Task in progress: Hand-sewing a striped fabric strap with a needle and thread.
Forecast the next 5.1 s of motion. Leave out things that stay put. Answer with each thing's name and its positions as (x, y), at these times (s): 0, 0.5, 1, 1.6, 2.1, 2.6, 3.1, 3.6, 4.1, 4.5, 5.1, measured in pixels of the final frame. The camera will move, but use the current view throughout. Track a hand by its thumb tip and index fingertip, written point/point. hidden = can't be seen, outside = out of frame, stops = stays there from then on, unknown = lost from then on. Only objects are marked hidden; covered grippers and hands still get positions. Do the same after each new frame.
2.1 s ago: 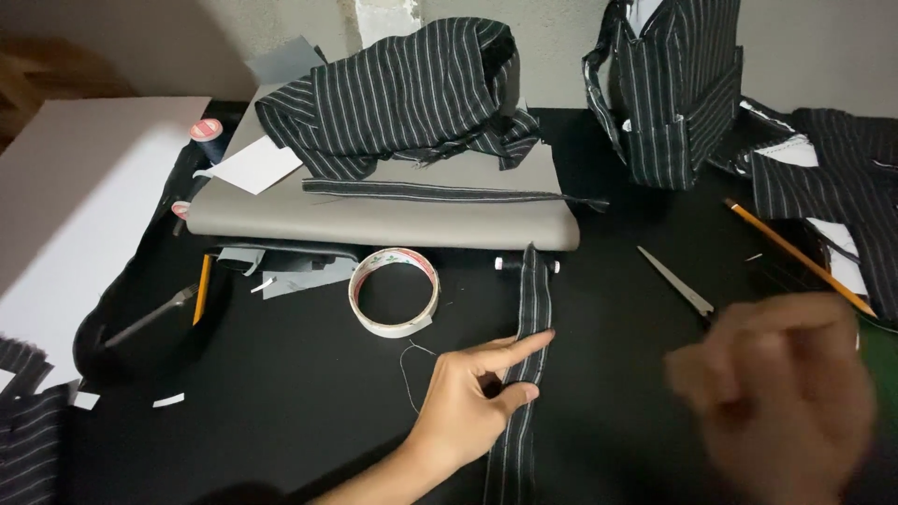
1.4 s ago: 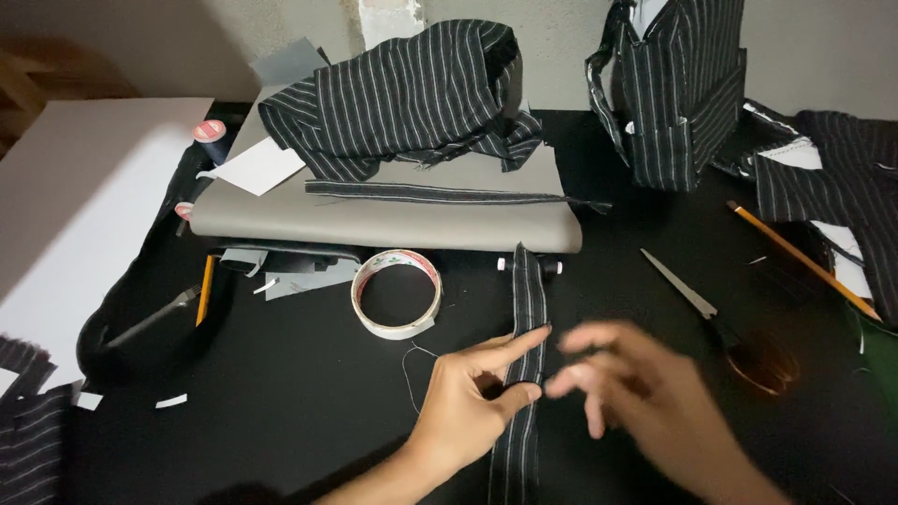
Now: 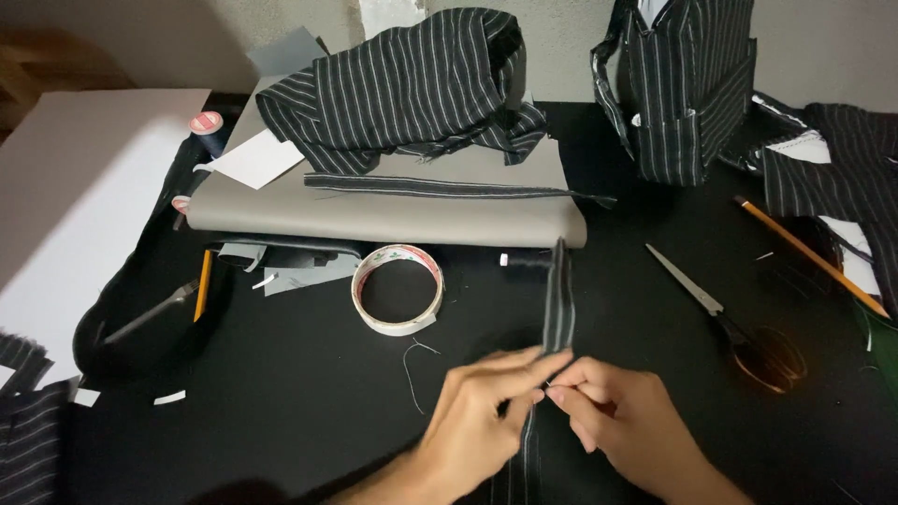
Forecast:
black striped fabric strap: (540, 379) (539, 378) (531, 373) (553, 384) (559, 392) (551, 386) (549, 394) (543, 391) (544, 390) (550, 397) (542, 390)
sewing needle with thread: hidden hidden (550, 386) hidden hidden hidden (693, 262) hidden hidden hidden (649, 287)
left hand: (536, 392)/(570, 353) (540, 386)/(565, 341) (541, 390)/(555, 331) (563, 408)/(578, 360) (568, 415)/(584, 367) (569, 409)/(578, 352) (566, 419)/(578, 358) (560, 416)/(569, 345) (556, 420)/(550, 322) (564, 425)/(576, 395) (560, 410)/(569, 360)
right hand: (558, 393)/(558, 415) (550, 376)/(554, 408) (556, 404)/(550, 393) (566, 368)/(544, 387) (568, 386)/(578, 399) (648, 293)/(631, 300) (697, 273)/(694, 289) (591, 377)/(576, 383) (572, 367)/(555, 371) (601, 329)/(583, 330) (661, 300)/(642, 303)

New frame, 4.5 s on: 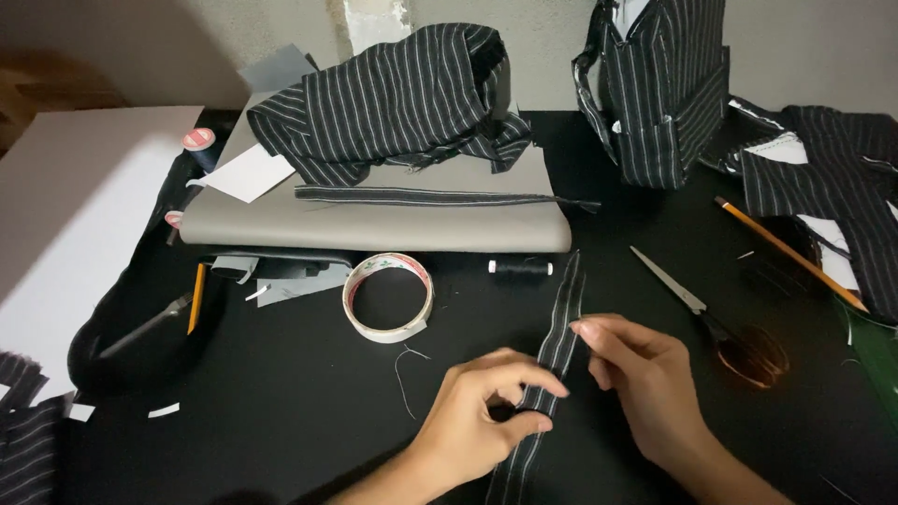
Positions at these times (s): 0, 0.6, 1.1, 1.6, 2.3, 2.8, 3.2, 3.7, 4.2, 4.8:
black striped fabric strap: (539, 397) (530, 390) (514, 390) (520, 390) (518, 389) (513, 388) (510, 384) (494, 382) (510, 378) (526, 386)
sewing needle with thread: hidden (632, 288) (625, 287) (585, 319) (562, 359) (556, 363) (558, 342) (565, 343) (585, 331) (546, 360)
left hand: (552, 424)/(562, 394) (548, 409)/(555, 360) (520, 388)/(528, 328) (531, 390)/(543, 343) (536, 395)/(545, 352) (532, 389)/(540, 346) (532, 389)/(535, 338) (496, 374)/(504, 316) (520, 396)/(533, 337) (541, 407)/(551, 349)
right hand: (587, 329)/(569, 331) (644, 299)/(626, 302) (633, 300)/(618, 305) (596, 327)/(580, 331) (572, 357)/(562, 371) (575, 364)/(557, 375) (572, 362)/(550, 350) (545, 376)/(538, 368) (564, 358)/(554, 357) (545, 368)/(539, 382)

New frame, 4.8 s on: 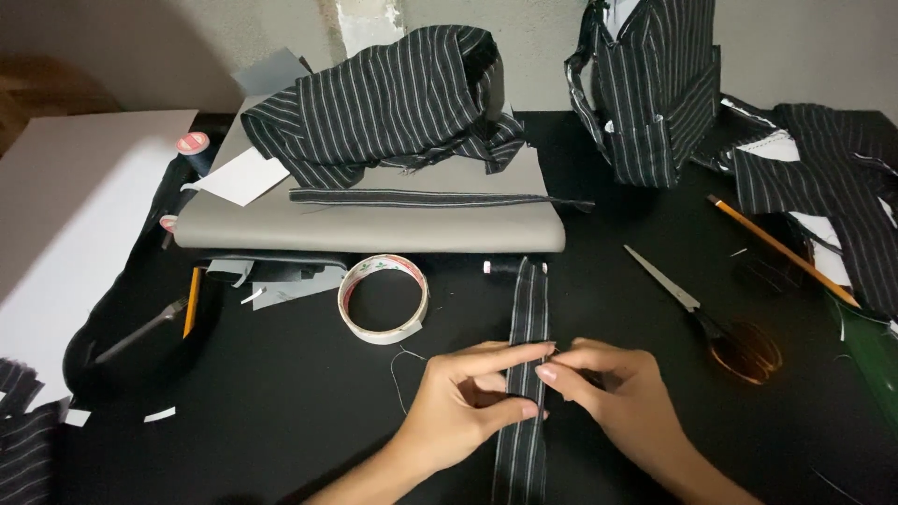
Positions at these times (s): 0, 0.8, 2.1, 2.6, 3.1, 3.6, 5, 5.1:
sewing needle with thread: (544, 361) hidden (538, 376) (534, 376) (535, 377) hidden hidden hidden
left hand: (539, 408)/(549, 350) (523, 388)/(526, 321) (530, 399)/(534, 336) (530, 396)/(535, 338) (531, 396)/(537, 340) (535, 394)/(542, 342) (536, 394)/(540, 337) (534, 394)/(535, 332)
right hand: (544, 369)/(538, 383) (579, 350)/(576, 330) (549, 377)/(538, 379) (551, 376)/(537, 379) (552, 377)/(538, 382) (550, 380)/(540, 389) (544, 382)/(534, 377) (542, 382)/(533, 369)

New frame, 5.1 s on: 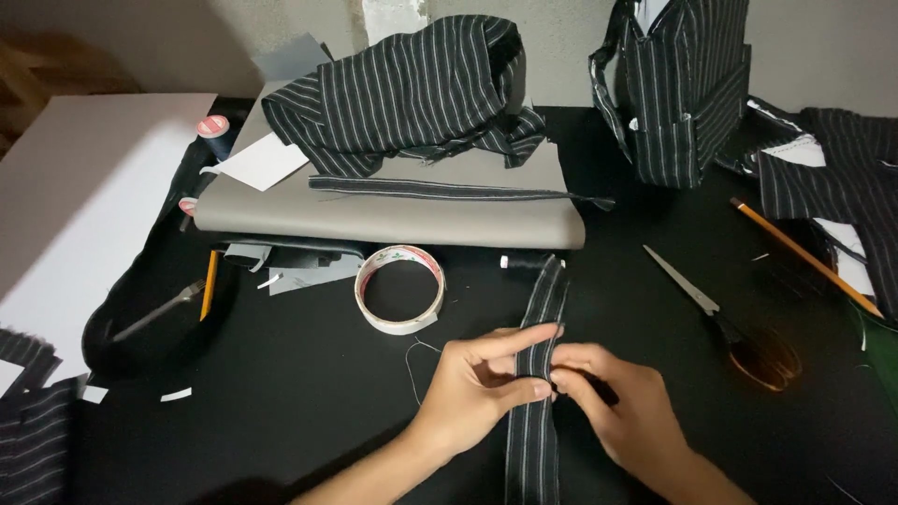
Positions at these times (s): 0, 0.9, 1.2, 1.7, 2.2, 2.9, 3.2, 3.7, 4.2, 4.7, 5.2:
black striped fabric strap: (532, 382) (536, 376) (536, 375) (536, 375) (539, 378) (546, 379) (544, 376) (546, 377) (590, 381) (609, 359) (605, 341)
sewing needle with thread: hidden (549, 372) hidden hidden hidden hidden hidden hidden hidden hidden (695, 282)
left hand: (551, 391)/(554, 329) (552, 397)/(562, 336) (551, 396)/(559, 338) (551, 392)/(557, 333) (553, 395)/(543, 305) (560, 395)/(541, 305) (561, 387)/(549, 316) (569, 407)/(548, 295) (550, 493)/(600, 441) (520, 495)/(535, 502) (482, 366)/(447, 357)
right hand: (558, 379)/(550, 366) (556, 377)/(554, 374) (664, 342)/(646, 349) (700, 300)/(691, 281) (556, 366)/(555, 378) (579, 342)/(584, 377) (574, 349)/(578, 377) (615, 314)/(605, 328) (636, 295)/(641, 329) (702, 258)/(703, 289) (717, 250)/(706, 269)

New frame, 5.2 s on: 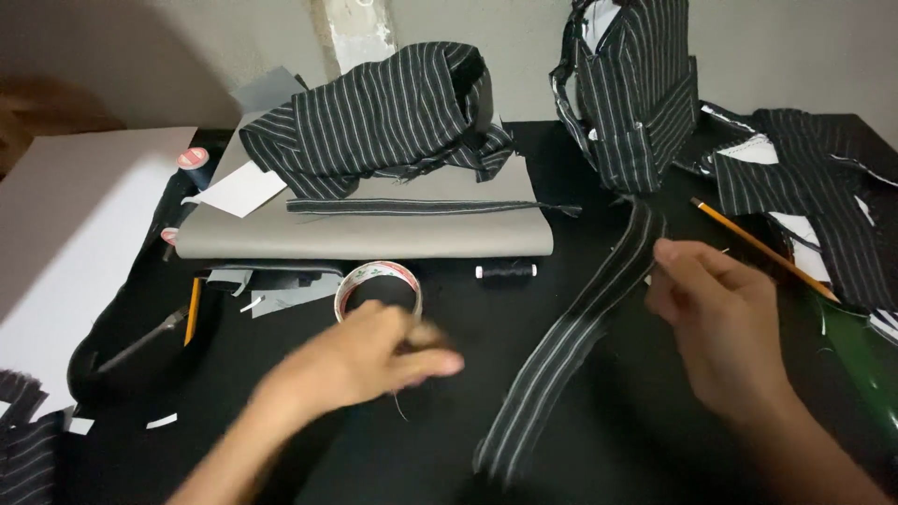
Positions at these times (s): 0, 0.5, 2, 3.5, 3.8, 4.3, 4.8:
black striped fabric strap: (570, 342) (536, 292) (540, 278) (497, 332) (492, 340) (481, 336) (495, 358)
sewing needle with thread: (647, 281) hidden hidden (529, 265) (530, 266) stops
left hand: (455, 373)/(421, 367) (532, 349)/(533, 382) (459, 426)/(464, 438) (523, 340)/(486, 225) (521, 342)/(493, 232) (519, 340)/(488, 247) (535, 362)/(507, 308)
right hand: (664, 250)/(655, 268) (633, 191)/(632, 226) (620, 129)/(646, 180) (522, 278)/(522, 316) (523, 283)/(519, 317) (552, 268)/(533, 276) (530, 276)/(560, 321)

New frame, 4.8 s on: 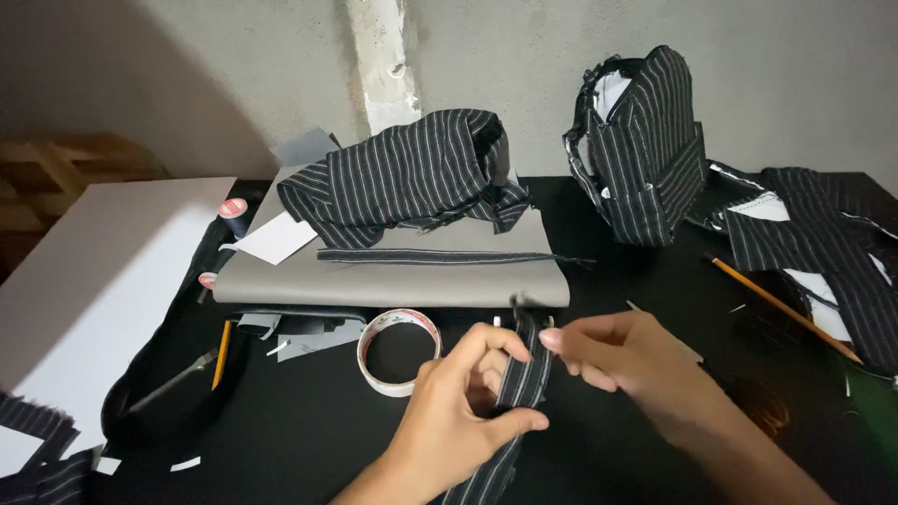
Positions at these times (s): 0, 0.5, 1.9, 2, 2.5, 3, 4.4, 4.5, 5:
black striped fabric strap: (511, 414) (526, 404) (494, 405) (495, 405) (518, 422) (518, 417) (535, 363) (535, 363) (519, 367)
left hand: (551, 420)/(523, 364) (555, 425)/(549, 343) (523, 376)/(523, 343) (520, 373)/(519, 336) (546, 403)/(542, 362) (547, 407)/(547, 373) (552, 419)/(559, 342) (551, 415)/(560, 343) (529, 408)/(540, 334)
right hand: (545, 331)/(575, 378) (554, 333)/(550, 354) (543, 344)/(543, 391) (538, 367)/(527, 397) (536, 430)/(539, 415) (551, 405)/(534, 395) (550, 428)/(528, 420) (552, 428)/(533, 422) (548, 370)/(552, 384)

